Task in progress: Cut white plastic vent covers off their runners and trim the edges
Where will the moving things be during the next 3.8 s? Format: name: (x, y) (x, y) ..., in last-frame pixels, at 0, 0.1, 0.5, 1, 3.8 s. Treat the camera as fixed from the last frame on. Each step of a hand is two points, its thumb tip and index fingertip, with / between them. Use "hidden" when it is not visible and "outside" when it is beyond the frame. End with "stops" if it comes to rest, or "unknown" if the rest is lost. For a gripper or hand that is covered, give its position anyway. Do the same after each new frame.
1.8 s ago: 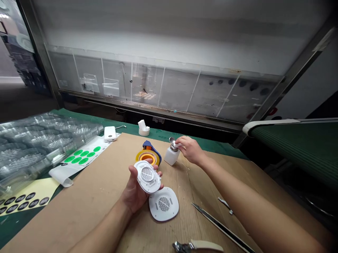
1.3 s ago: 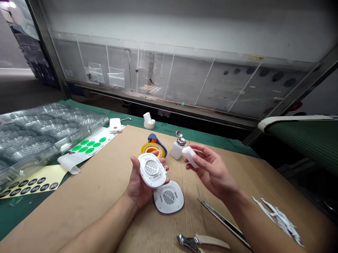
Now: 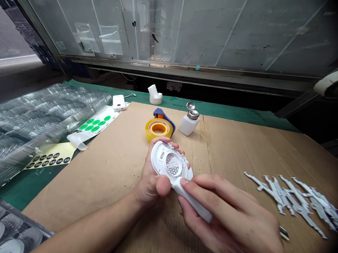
white plastic vent cover: (171, 163) (171, 164) (172, 166) (173, 168) (135, 139)
white sponge block: (194, 201) (196, 202) (197, 203) (201, 204) (168, 131)
left hand: (166, 183)/(167, 142) (171, 187)/(166, 143) (178, 198)/(167, 144) (185, 213)/(167, 147) (107, 125)/(147, 118)
right hand: (189, 193)/(181, 184) (190, 194)/(182, 184) (191, 194)/(185, 187) (190, 193)/(188, 187) (264, 243)/(251, 234)

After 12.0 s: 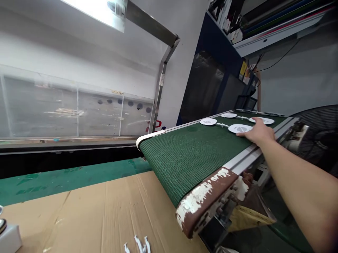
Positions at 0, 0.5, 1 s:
pair of white vent covers on a runner: (224, 125) (179, 111) hidden
right hand: (240, 123)/(251, 119) (198, 127)/(209, 103) unknown

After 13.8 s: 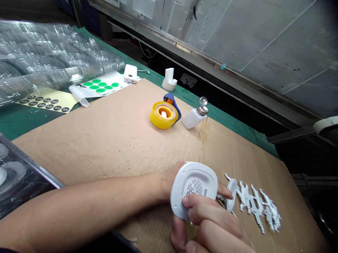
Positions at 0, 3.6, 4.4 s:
pair of white vent covers on a runner: (214, 193) (215, 180) (219, 187)
left hand: (211, 199)/(231, 194) (209, 189)/(224, 181) (217, 192)/(232, 193)

